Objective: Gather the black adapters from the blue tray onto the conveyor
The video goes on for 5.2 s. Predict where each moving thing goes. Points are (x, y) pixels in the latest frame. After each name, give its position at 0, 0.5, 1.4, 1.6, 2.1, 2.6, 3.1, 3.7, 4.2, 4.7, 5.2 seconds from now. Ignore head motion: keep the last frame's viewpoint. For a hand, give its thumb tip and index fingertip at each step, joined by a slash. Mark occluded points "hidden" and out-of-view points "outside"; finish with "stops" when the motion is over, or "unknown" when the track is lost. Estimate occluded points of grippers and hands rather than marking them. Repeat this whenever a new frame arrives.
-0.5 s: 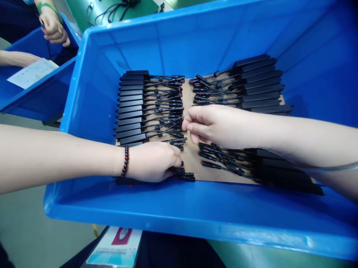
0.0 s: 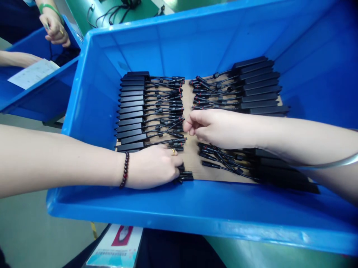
left hand: (174, 171)/(168, 172) (168, 169)/(179, 165) (183, 148)/(182, 143) (182, 147)/(180, 143) (180, 146)/(178, 142) (181, 145)/(179, 143) (182, 145)/(179, 143) (183, 148)/(181, 143) (180, 145)/(179, 144) (179, 143)/(176, 141) (182, 146)/(178, 145)
right hand: (195, 135)/(189, 134) (189, 118)/(191, 126) (196, 141)/(190, 143) (190, 145)/(182, 141) (185, 142)/(183, 140) (184, 140)/(184, 139) (183, 140)/(185, 141) (186, 142)/(188, 144) (187, 138)/(185, 140) (183, 138)/(182, 140) (183, 140)/(182, 143)

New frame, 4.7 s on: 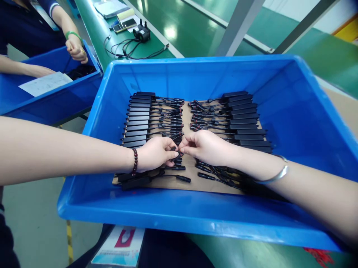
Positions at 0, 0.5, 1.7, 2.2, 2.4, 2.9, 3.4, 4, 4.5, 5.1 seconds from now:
left hand: (179, 155)/(176, 153) (182, 158)/(178, 156) (180, 161)/(182, 158) (179, 156)/(179, 156) (179, 156)/(177, 154) (179, 156)/(176, 153) (182, 156)/(178, 157) (183, 158)/(180, 158) (183, 176)/(189, 163) (196, 183)/(213, 169)
right hand: (183, 150)/(182, 152) (183, 152)/(182, 155) (191, 148)/(187, 149) (185, 146)/(185, 150) (188, 149)/(181, 145) (183, 151)/(180, 150) (184, 153)/(182, 153) (191, 149)/(188, 146) unknown

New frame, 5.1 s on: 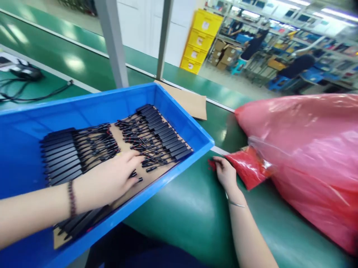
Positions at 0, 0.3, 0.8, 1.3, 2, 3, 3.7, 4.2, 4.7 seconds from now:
bunch of black adapters: (150, 118) (150, 118) (150, 118) (154, 120) (151, 120) (10, 44) outside outside hidden
left hand: (137, 176)/(145, 160) (176, 164)/(176, 139) (153, 115)/(145, 102) (160, 123)/(157, 107) (155, 129)/(151, 112) outside outside unknown
right hand: (217, 162)/(214, 159) (216, 162)/(213, 157) (219, 159)/(219, 155) (227, 145)/(227, 141) (191, 152)/(185, 145) (140, 123)/(142, 124) (141, 110)/(142, 111) (227, 146)/(227, 148) (216, 138)/(220, 137)

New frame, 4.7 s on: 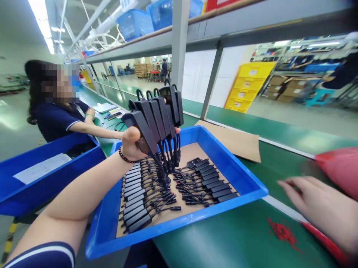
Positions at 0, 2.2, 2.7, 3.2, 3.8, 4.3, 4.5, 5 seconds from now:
bunch of black adapters: (158, 121) hidden hidden hidden (146, 127) (142, 126) stops
right hand: (271, 188)/(279, 189) (166, 156)/(161, 157) (173, 161)/(162, 156) (178, 169)/(163, 159) (170, 142)/(163, 136) (170, 139)/(171, 143) (170, 151)/(171, 147) (172, 151)/(173, 149)

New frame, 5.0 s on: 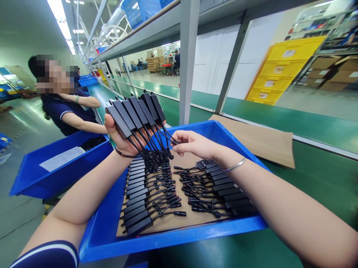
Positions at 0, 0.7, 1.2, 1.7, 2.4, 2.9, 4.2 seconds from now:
bunch of black adapters: (138, 119) (139, 119) (140, 119) (144, 123) (145, 121) (150, 127) (154, 127)
left hand: (105, 115)/(144, 98) (103, 113)/(150, 100) (108, 114)/(150, 106) (119, 116)/(152, 111) (123, 116)/(151, 113) (148, 118)/(156, 117) (137, 117)/(156, 116)
right hand: (174, 150)/(177, 147) (173, 155)/(165, 150) (171, 154)/(172, 150) (168, 158)/(164, 154) (163, 169)/(161, 155) (160, 165)/(160, 156) (163, 162)/(162, 158)

